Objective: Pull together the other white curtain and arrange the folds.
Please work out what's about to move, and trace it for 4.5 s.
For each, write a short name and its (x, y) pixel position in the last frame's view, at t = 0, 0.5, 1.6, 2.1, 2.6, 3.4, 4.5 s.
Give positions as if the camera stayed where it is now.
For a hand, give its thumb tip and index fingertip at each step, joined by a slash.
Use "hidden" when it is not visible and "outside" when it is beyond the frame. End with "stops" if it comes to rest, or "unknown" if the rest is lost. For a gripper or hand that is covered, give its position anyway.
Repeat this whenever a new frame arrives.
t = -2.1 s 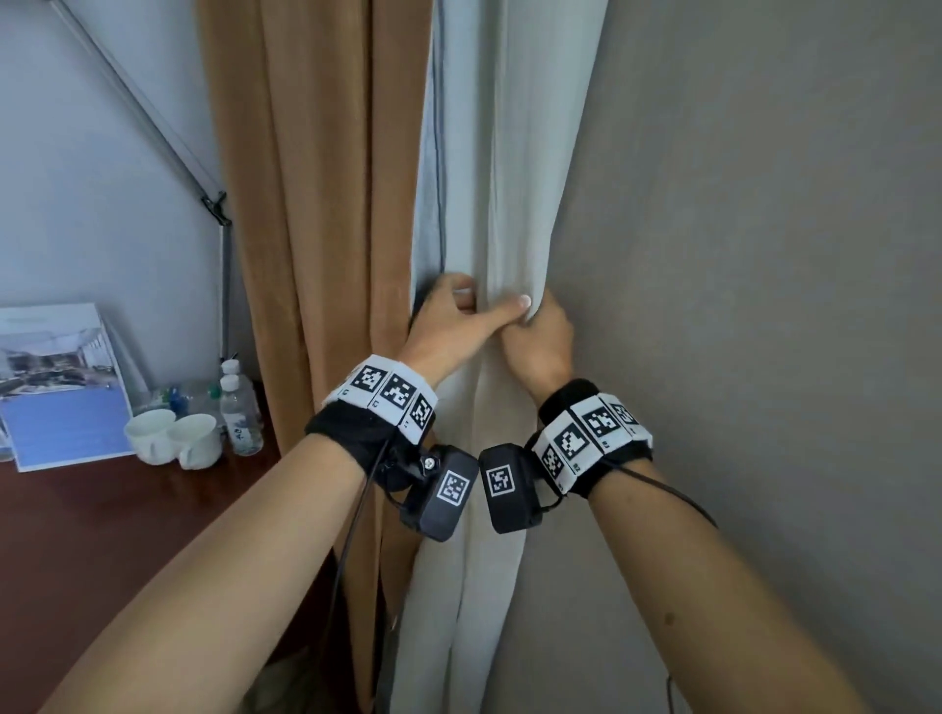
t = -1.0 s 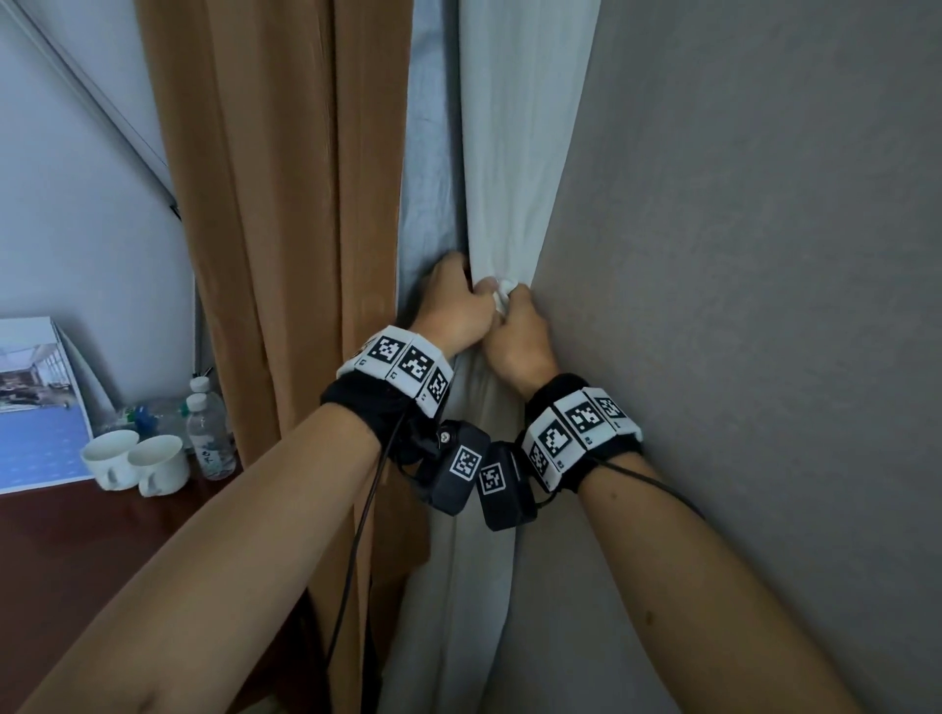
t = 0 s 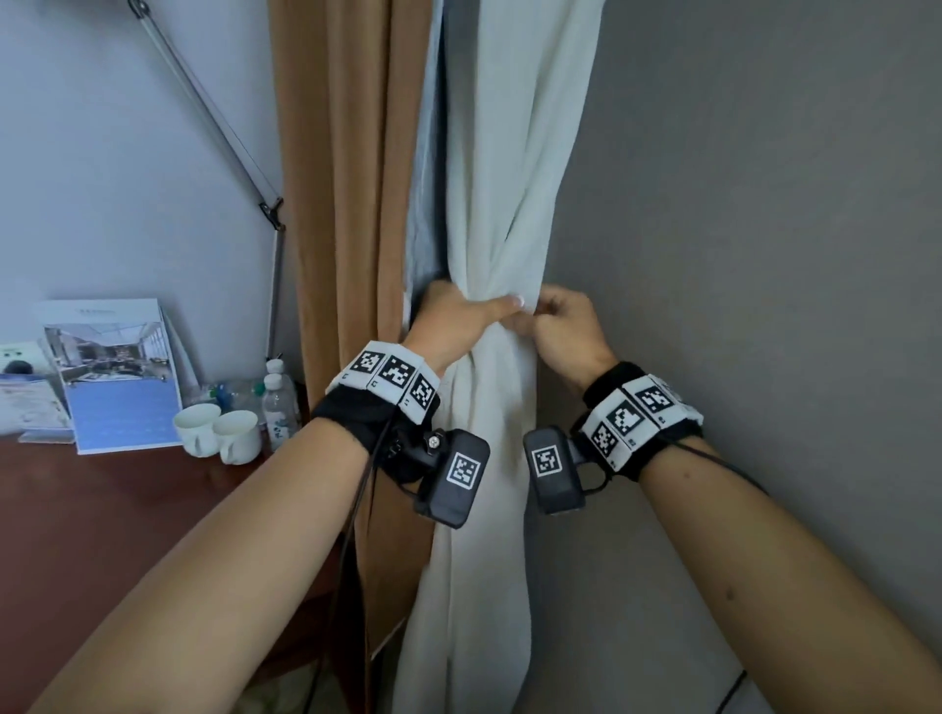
white sheer curtain: (493, 280) (457, 293) (477, 316) (475, 317) (440, 340) (433, 374) (457, 396)
left hand: (521, 299)/(508, 283) (463, 281)/(460, 286) (511, 362)/(512, 323) (493, 334)/(492, 329) (473, 388)/(484, 345) (455, 410)/(442, 371) (469, 410)/(470, 390)
right hand: (501, 314)/(503, 298) (469, 357)/(451, 363) (484, 305)/(477, 310) (480, 336)/(499, 311) (448, 339)/(452, 347) (466, 355)/(497, 394) (473, 420)/(474, 416)

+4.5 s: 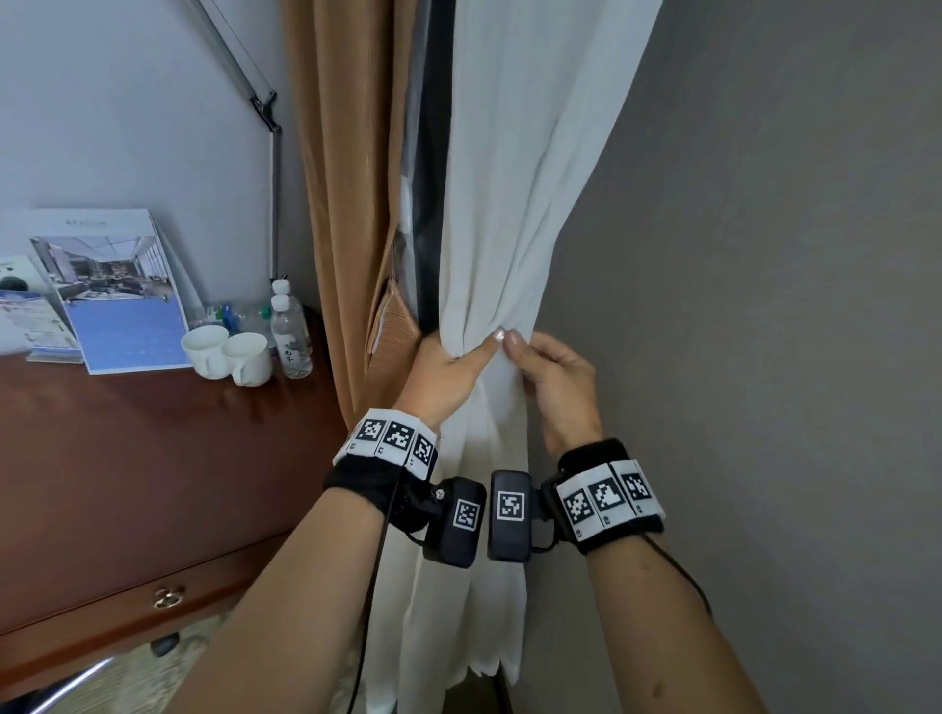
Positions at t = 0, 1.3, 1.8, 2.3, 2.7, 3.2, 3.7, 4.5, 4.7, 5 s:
white sheer curtain: (486, 317) (463, 354) (460, 359) (475, 358) (460, 366) (478, 357) (487, 369) (579, 347) (580, 352) (541, 351)
left hand: (499, 332)/(500, 310) (470, 367)/(471, 351) (479, 406)/(473, 365) (501, 416)/(504, 378) (481, 403)/(473, 369) (502, 398)/(495, 365) (497, 410)/(490, 377) (497, 441)/(468, 403) (437, 349)/(384, 342) (399, 300)/(393, 326)
right hand: (503, 343)/(503, 339) (513, 399)/(519, 377) (491, 384)/(491, 395) (503, 380)/(505, 369) (538, 343)/(553, 336) (497, 368)/(490, 359) (500, 396)/(501, 377) (524, 384)/(532, 384) (525, 372)/(542, 377) (485, 372)/(501, 386)

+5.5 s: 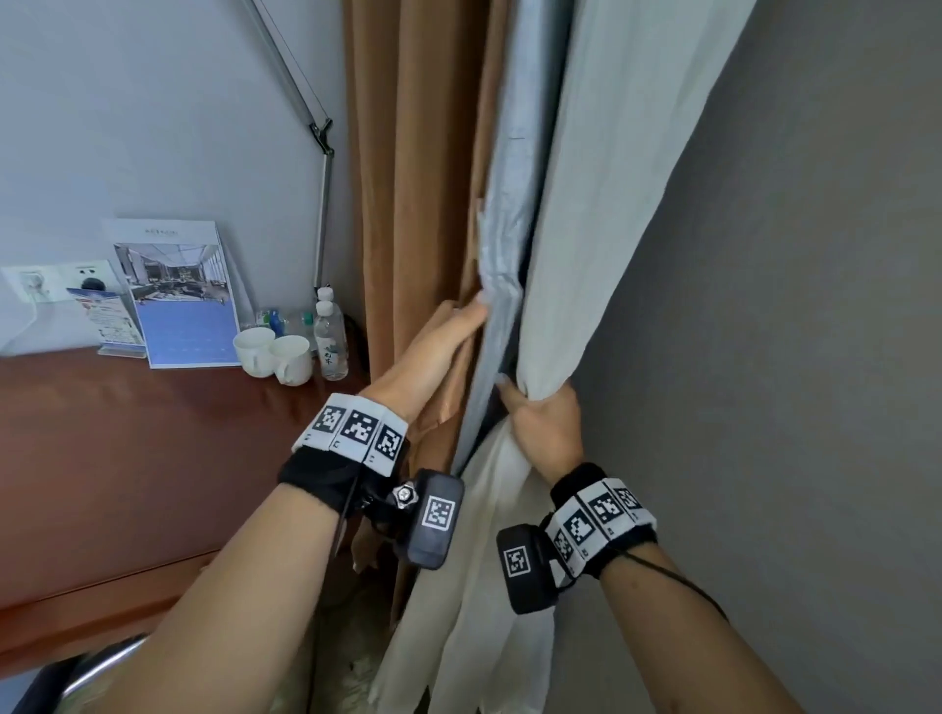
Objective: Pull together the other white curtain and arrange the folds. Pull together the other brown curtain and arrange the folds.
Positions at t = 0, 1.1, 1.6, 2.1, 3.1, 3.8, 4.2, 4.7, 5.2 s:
white sheer curtain: (548, 353) (473, 312) (469, 320) (505, 301) (622, 276) (618, 282) (603, 290) (575, 286) (589, 278)
brown curtain with silver lining: (424, 287) (391, 275) (393, 283) (398, 281) (484, 290) (486, 284) (477, 288) (463, 291) (474, 279)
left hand: (492, 291)/(496, 310) (477, 328)/(460, 301) (489, 311)/(488, 301) (498, 344)/(468, 324) (523, 345)/(524, 336) (494, 310)/(490, 316) (483, 312)/(484, 324) (510, 355)/(512, 362) (484, 354)/(516, 330)
right hand: (498, 376)/(518, 370) (513, 333)/(515, 330) (480, 362)/(478, 377) (445, 325)/(453, 320) (535, 318)/(547, 331) (540, 315)/(556, 347) (508, 332)/(526, 331) (530, 326)/(534, 338) (529, 306)/(548, 337)

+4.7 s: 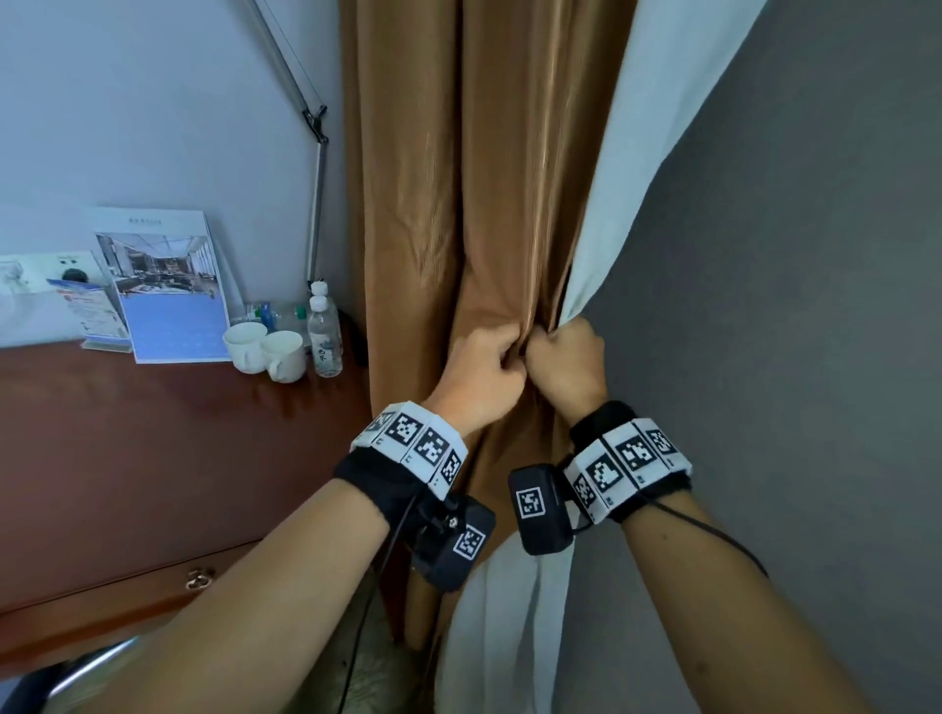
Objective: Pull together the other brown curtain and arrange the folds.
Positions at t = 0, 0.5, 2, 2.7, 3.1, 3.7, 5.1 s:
white sheer curtain: (584, 287) (599, 280) (605, 277) (675, 275) (679, 277) (661, 269) (616, 266)
brown curtain with silver lining: (471, 294) (481, 284) (470, 247) (530, 226) (570, 221) (520, 217) (470, 216)
left hand: (516, 359)/(519, 368) (487, 357)/(522, 333) (483, 300)/(500, 283) (576, 260)/(571, 237) (603, 270)/(587, 237) (550, 256)/(547, 255) (473, 228)/(416, 183)
right hand: (536, 328)/(540, 341) (535, 307)/(556, 341) (547, 290)/(546, 319) (605, 304)/(608, 328) (619, 301)/(618, 313) (599, 300)/(618, 309) (543, 279)/(570, 305)

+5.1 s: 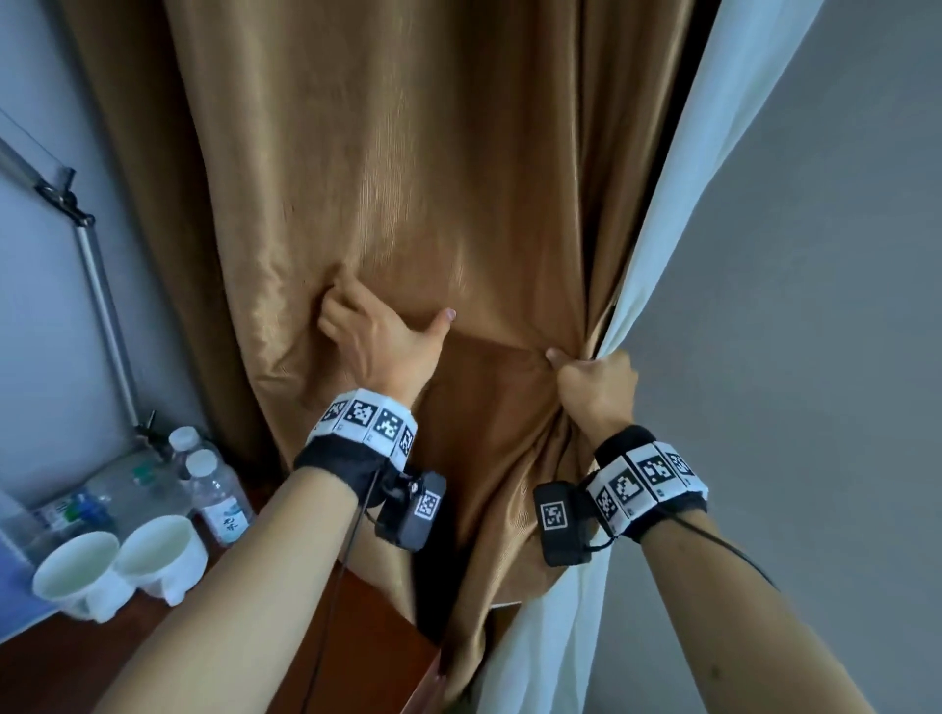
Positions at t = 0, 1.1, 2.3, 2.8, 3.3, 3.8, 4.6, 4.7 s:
white sheer curtain: (629, 309) (630, 312) (627, 315) (607, 311) (606, 303) (622, 311) (599, 306) (615, 304)
brown curtain with silver lining: (434, 294) (461, 304) (441, 299) (455, 304) (421, 293) (455, 283) (428, 299) (441, 297)
left hand: (452, 310)/(342, 270) (538, 365)/(525, 371) (495, 329)/(461, 328) (541, 392)/(543, 362) (430, 314)/(398, 275) (500, 287)/(474, 279) (530, 442)/(545, 374) (530, 432)/(556, 380)
right hand: (552, 343)/(580, 358) (573, 359)/(583, 356) (549, 347)/(566, 366) (495, 340)/(558, 345) (551, 349)/(571, 344) (538, 344)/(563, 370) (499, 340)/(550, 331) (543, 338)/(570, 330)

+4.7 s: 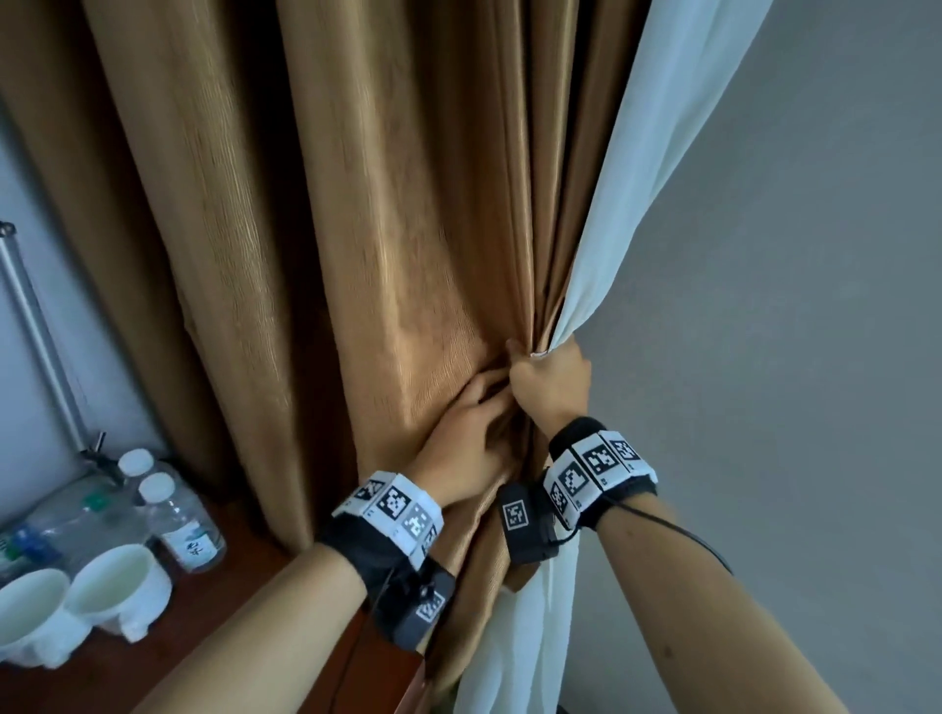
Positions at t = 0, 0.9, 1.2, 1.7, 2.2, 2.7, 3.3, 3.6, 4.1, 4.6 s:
white sheer curtain: (581, 302) (571, 306) (573, 309) (542, 297) (510, 298) (547, 301) (545, 295) (535, 295) (540, 297) (550, 300)
brown curtain with silver lining: (405, 302) (403, 304) (404, 299) (356, 298) (355, 293) (384, 300) (379, 288) (363, 288) (368, 293) (372, 296)
left hand: (503, 436)/(526, 381) (465, 378)/(463, 389) (497, 409)/(500, 368) (286, 283)/(257, 264) (424, 348)/(424, 356) (463, 399)/(459, 404) (396, 272)/(370, 248) (462, 321)/(462, 347) (468, 377)/(480, 350) (433, 356)/(451, 352)
right hand: (511, 339)/(539, 329) (482, 350)/(507, 338) (487, 348)/(535, 347) (477, 345)/(508, 341) (433, 340)/(476, 336) (485, 349)/(511, 346) (477, 351)/(502, 345) (462, 331)/(502, 329) (474, 340)/(509, 334) (482, 349)/(509, 345)

